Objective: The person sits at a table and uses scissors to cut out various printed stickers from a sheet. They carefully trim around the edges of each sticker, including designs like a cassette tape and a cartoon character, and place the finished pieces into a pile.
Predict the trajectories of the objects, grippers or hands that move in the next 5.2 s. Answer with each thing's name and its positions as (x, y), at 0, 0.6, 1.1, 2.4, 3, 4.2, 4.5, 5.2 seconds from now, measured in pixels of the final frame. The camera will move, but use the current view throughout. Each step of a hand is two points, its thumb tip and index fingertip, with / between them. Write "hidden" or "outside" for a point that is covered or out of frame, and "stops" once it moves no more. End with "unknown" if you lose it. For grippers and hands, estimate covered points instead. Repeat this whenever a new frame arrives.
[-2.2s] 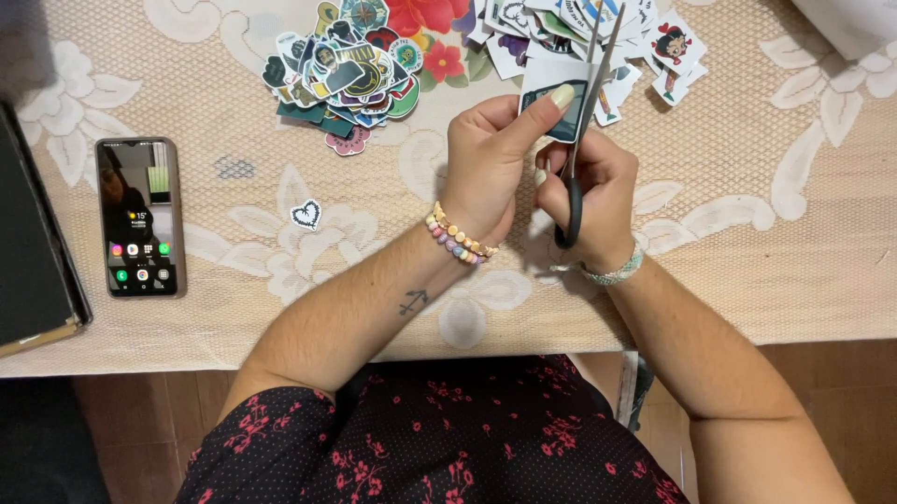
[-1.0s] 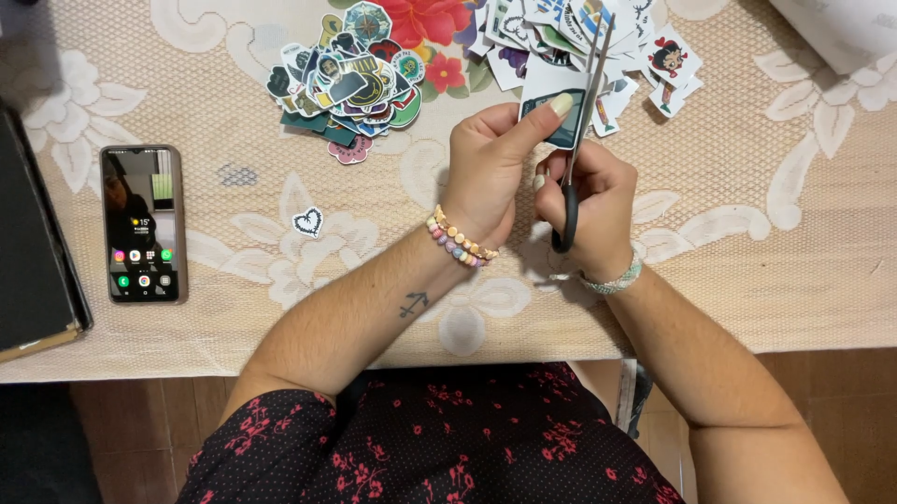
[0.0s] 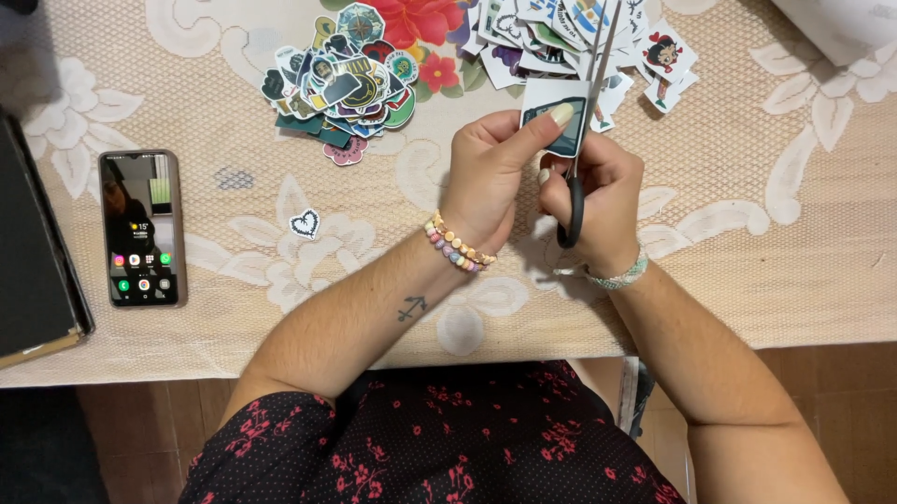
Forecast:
black-handled scissors: (579, 148) (579, 150) (566, 158) (547, 158) (547, 165) (541, 169) stops
dark teal sticker: (555, 122) (550, 122) (532, 113) (515, 91) (517, 114) (511, 111) (514, 109) (506, 130)
left hand: (568, 114)/(566, 128) (565, 114)/(557, 124) (543, 116)/(503, 125) (521, 100)/(477, 140) (521, 121)/(516, 127) (518, 121)/(492, 142) (521, 122)/(510, 127) (510, 104)/(509, 105)
right hand: (546, 168)/(557, 173) (542, 173)/(553, 176) (544, 200)/(547, 197) (529, 202)/(531, 200) (518, 197)/(531, 197) (524, 210)/(525, 209) (524, 206)/(528, 207) (519, 203)/(521, 205)

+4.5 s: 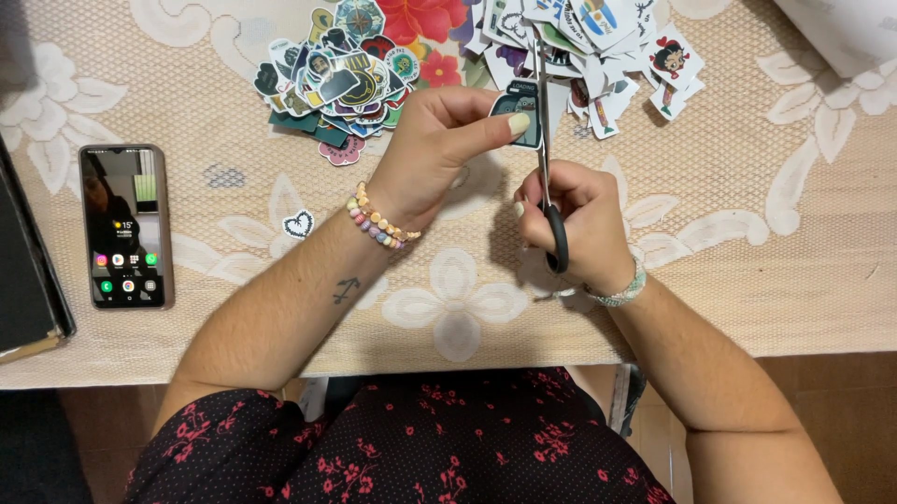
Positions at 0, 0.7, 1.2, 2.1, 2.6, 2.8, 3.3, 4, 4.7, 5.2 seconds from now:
dark teal sticker: (519, 113) (509, 134) (510, 133) (515, 147) (521, 152) (519, 152) (513, 156) (529, 146) (530, 152) (530, 153)
left hand: (526, 127)/(514, 131) (515, 107)/(513, 108) (516, 106)/(512, 111) (518, 124)/(519, 129) (523, 129)/(525, 135) (521, 131)/(523, 136) (524, 129)/(526, 137) (533, 133)/(529, 138) (541, 139)/(537, 140) (538, 144)/(534, 139)
right hand: (525, 212)/(529, 213) (520, 208)/(522, 210) (518, 207)/(521, 209) (520, 202)/(528, 205) (529, 206)/(531, 204) (526, 205)/(530, 204) (526, 206)/(531, 210) (523, 197)/(534, 197) stops

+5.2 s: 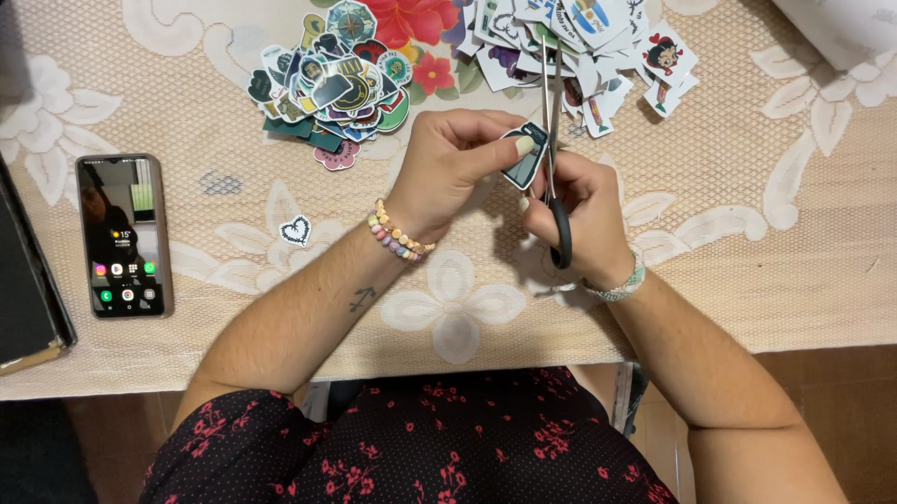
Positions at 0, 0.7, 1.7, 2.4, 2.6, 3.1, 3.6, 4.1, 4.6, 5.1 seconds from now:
black-handled scissors: (551, 168) (543, 182) (542, 146) (526, 172) (522, 194) (477, 231) stops
dark teal sticker: (524, 154) (501, 159) (487, 225) (481, 192) (479, 183) (475, 162) (340, 71) (336, 103) stops
bunch of trimmed colorful stickers: hidden hidden hidden (267, 19) (267, 19) (267, 19) (267, 19) outside (242, 4) (299, 33)
white paper offcut: hidden hidden (494, 154) (495, 168) (493, 173) (539, 152) (502, 173) (493, 168) stops
left hand: (532, 145)/(528, 139) (510, 151)/(500, 154) (487, 235)/(505, 230) (265, 11)/(271, 22) outside (463, 170)/(472, 146) (334, 83)/(343, 59) outside outside (291, 30)/outside
right hand: (517, 201)/(533, 199) (533, 223)/(537, 220) (504, 183)/(516, 156) (498, 215)/(504, 179) (493, 236)/(498, 189) (506, 234)/(485, 178) (494, 156)/(491, 139) outside outside outside

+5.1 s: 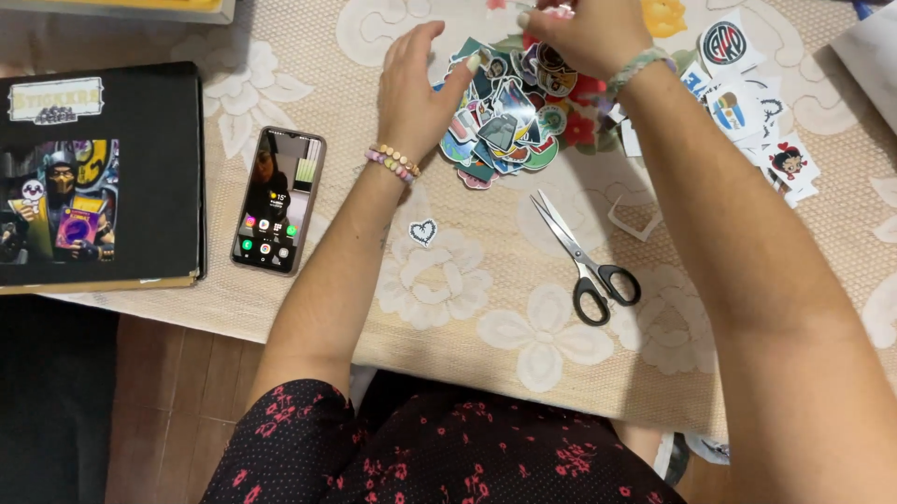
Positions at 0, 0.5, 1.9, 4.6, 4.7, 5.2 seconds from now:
bunch of trimmed colorful stickers: (502, 70) (497, 76) (498, 61) (513, 55) stops
left hand: (472, 65)/(448, 33) (489, 72)/(476, 35) (483, 65)/(489, 43) (475, 71)/(483, 52) stops
right hand: (518, 25)/(538, 19) (523, 32)/(541, 56) (515, 63)/(521, 45) outside outside (730, 109)/(749, 103)

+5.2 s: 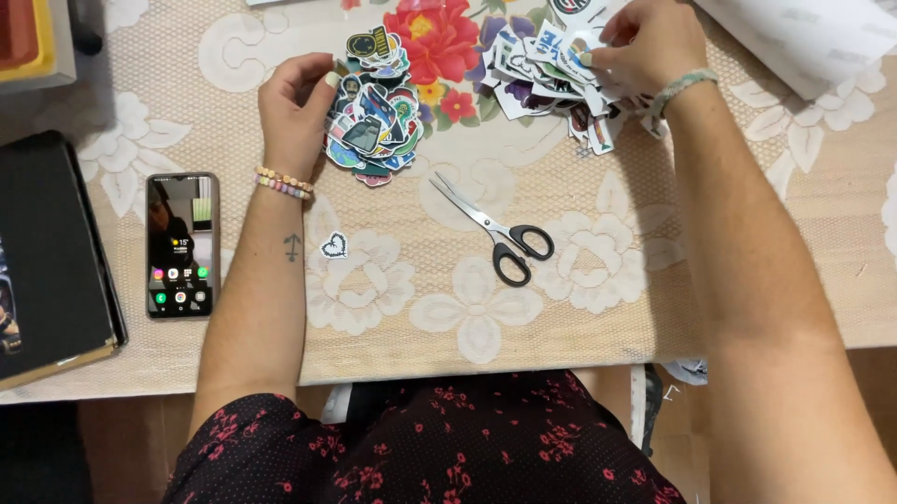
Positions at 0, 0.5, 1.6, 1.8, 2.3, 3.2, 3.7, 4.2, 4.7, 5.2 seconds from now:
blue and white flag sticker: (579, 56) (585, 33) (492, 188) (496, 196) (493, 185) (502, 194) (498, 211) (504, 217) (514, 213) (473, 168)
left hand: (333, 78)/(333, 57) (333, 77)/(331, 56) (497, 202)/(491, 159) (497, 208)/(499, 169) (494, 219)/(490, 155) (501, 204)/(498, 193) (496, 222)/(490, 222) (499, 200)/(477, 235) (475, 173)/(480, 214) (461, 170)/(459, 190)
right hand: (592, 57)/(606, 48) (586, 34)/(604, 22) (508, 184)/(523, 180) (510, 187)/(512, 176) (499, 211)/(502, 161) (508, 191)/(516, 198) (515, 188)/(514, 201) (497, 215)/(509, 230) (518, 202)/(534, 227) (521, 192)/(535, 223)

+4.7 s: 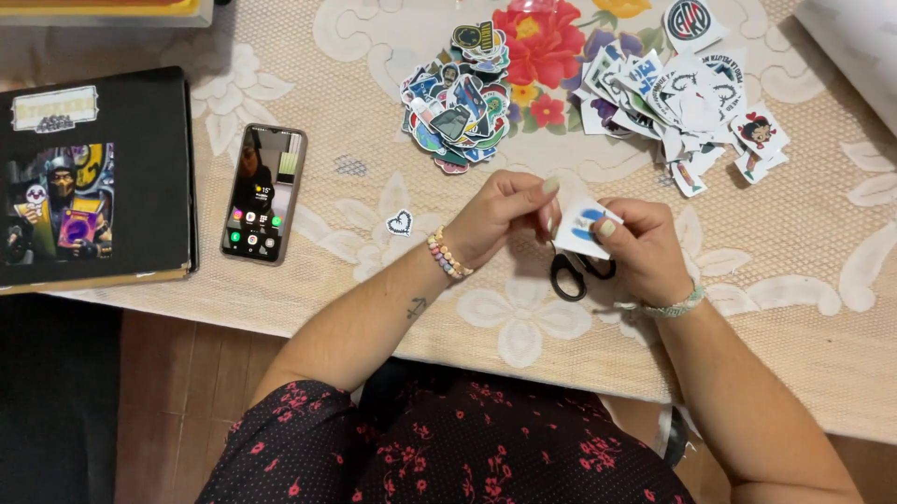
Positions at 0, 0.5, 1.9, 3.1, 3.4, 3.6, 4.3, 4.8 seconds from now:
black-handled scissors: (569, 266) (569, 266) (612, 201) (581, 236) (579, 237) (576, 241) stops
blue and white flag sticker: (586, 227) (555, 175) (556, 172) (556, 197) stops
left hand: (559, 180)/(554, 221) (542, 175)/(536, 194) (548, 183)/(547, 177) (557, 196)/(553, 198) (558, 192)/(550, 203) (561, 193)/(548, 208) (564, 197)/(546, 216) (558, 197)/(540, 212)
right hand: (593, 217)/(603, 245) (599, 208)/(605, 242) (573, 217)/(598, 195) (535, 246)/(559, 243) (540, 250)/(561, 248) (538, 253)/(558, 253) (540, 258)/(557, 261) (543, 262)/(556, 264)

